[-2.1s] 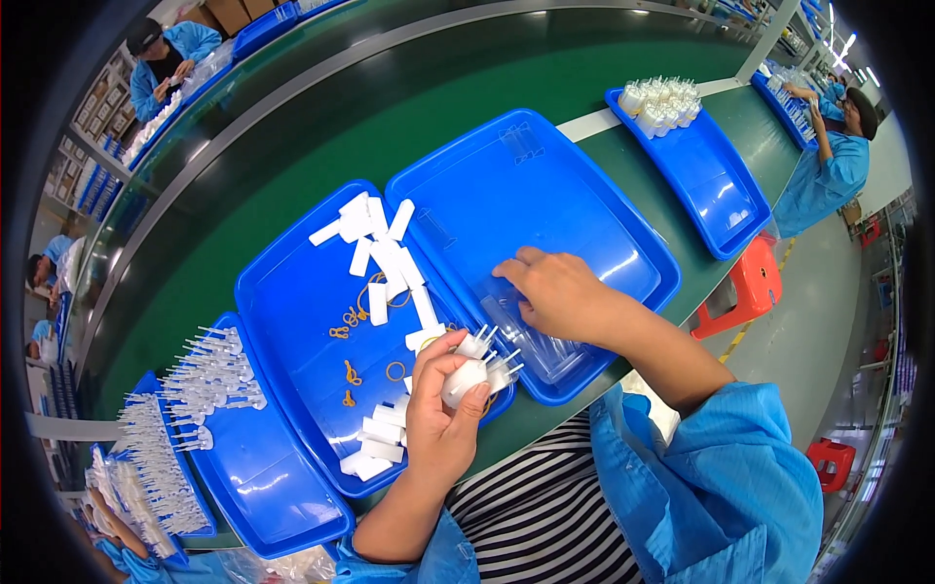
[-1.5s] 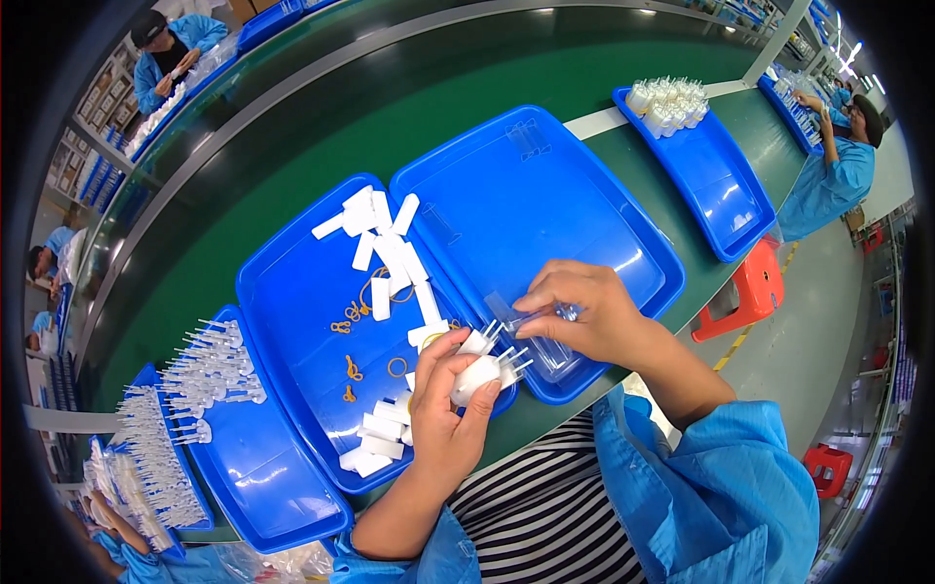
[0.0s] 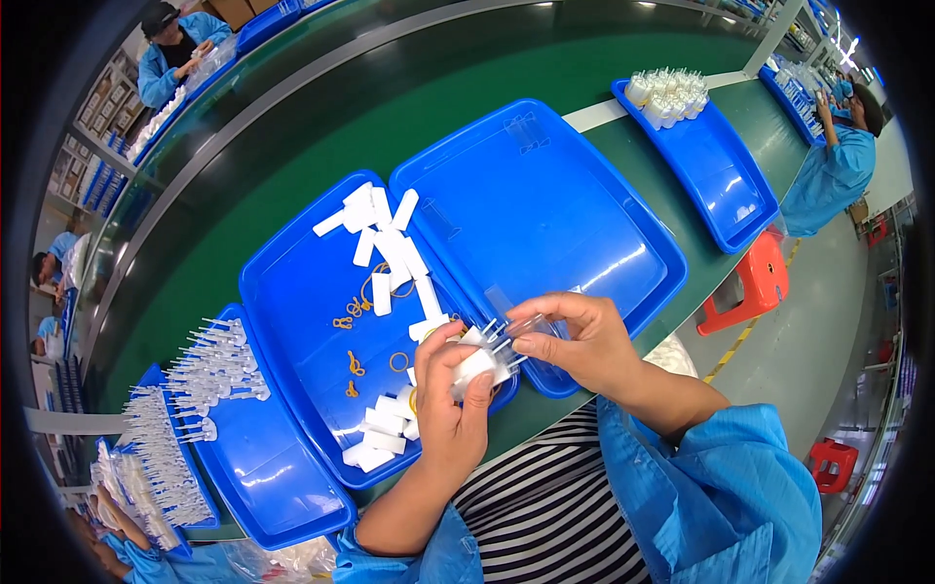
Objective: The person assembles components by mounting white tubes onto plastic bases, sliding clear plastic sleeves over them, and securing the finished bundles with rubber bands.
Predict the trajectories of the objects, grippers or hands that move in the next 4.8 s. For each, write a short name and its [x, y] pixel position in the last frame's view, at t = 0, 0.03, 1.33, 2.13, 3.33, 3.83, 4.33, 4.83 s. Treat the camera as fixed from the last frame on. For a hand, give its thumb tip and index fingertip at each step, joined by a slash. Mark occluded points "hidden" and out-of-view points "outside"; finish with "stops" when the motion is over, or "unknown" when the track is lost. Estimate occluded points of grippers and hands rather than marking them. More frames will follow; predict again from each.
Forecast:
bunch of white tubes on pronged plastic bases: [478, 365] [478, 366] [475, 365] [482, 387] [478, 375] [477, 369] stops
clear plastic sleeve: [519, 334] [518, 335] [500, 348] [485, 385] hidden hidden hidden hidden
clear plastic sleeve: hidden hidden hidden hidden [556, 301] [547, 326] [556, 324] [515, 343]
left hand: [489, 371]/[475, 353] [485, 371]/[473, 354] [470, 369]/[462, 356] [519, 443]/[417, 367] [486, 384]/[466, 356] [493, 374]/[474, 350] stops
right hand: [518, 345]/[507, 317] [517, 347]/[508, 319] [511, 359]/[505, 331] [511, 409]/[502, 375] [564, 307]/[550, 278] [542, 340]/[534, 314] [547, 336]/[531, 312] [529, 351]/[515, 315]

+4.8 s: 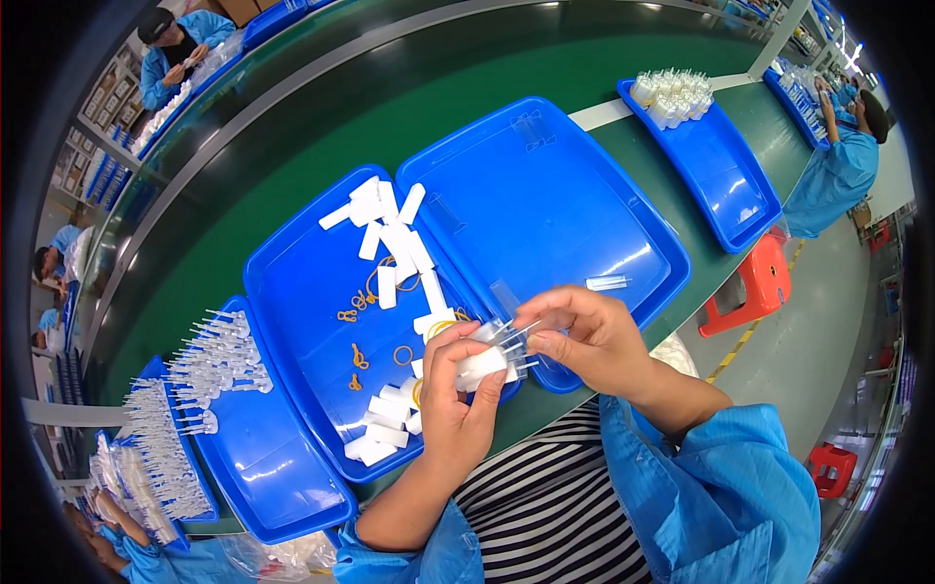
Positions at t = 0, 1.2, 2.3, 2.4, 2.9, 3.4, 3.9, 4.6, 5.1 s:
clear plastic sleeve: [520, 337] [505, 348] [512, 349] [512, 349] [510, 351] [510, 353] [508, 356] [502, 358] [502, 363]
left hand: [501, 370]/[482, 348] [486, 366]/[476, 347] [484, 377]/[420, 333] [480, 376]/[417, 334] [475, 375]/[425, 333] [475, 378]/[427, 336] [487, 394]/[435, 337] [489, 408]/[454, 343] [500, 405]/[470, 342]
right hand: [533, 345]/[520, 309] [526, 353]/[528, 324] [532, 355]/[543, 328] [531, 354]/[541, 329] [530, 352]/[547, 329] [527, 359]/[545, 341] [528, 363]/[544, 342] [526, 366]/[545, 343] [518, 374]/[534, 354]

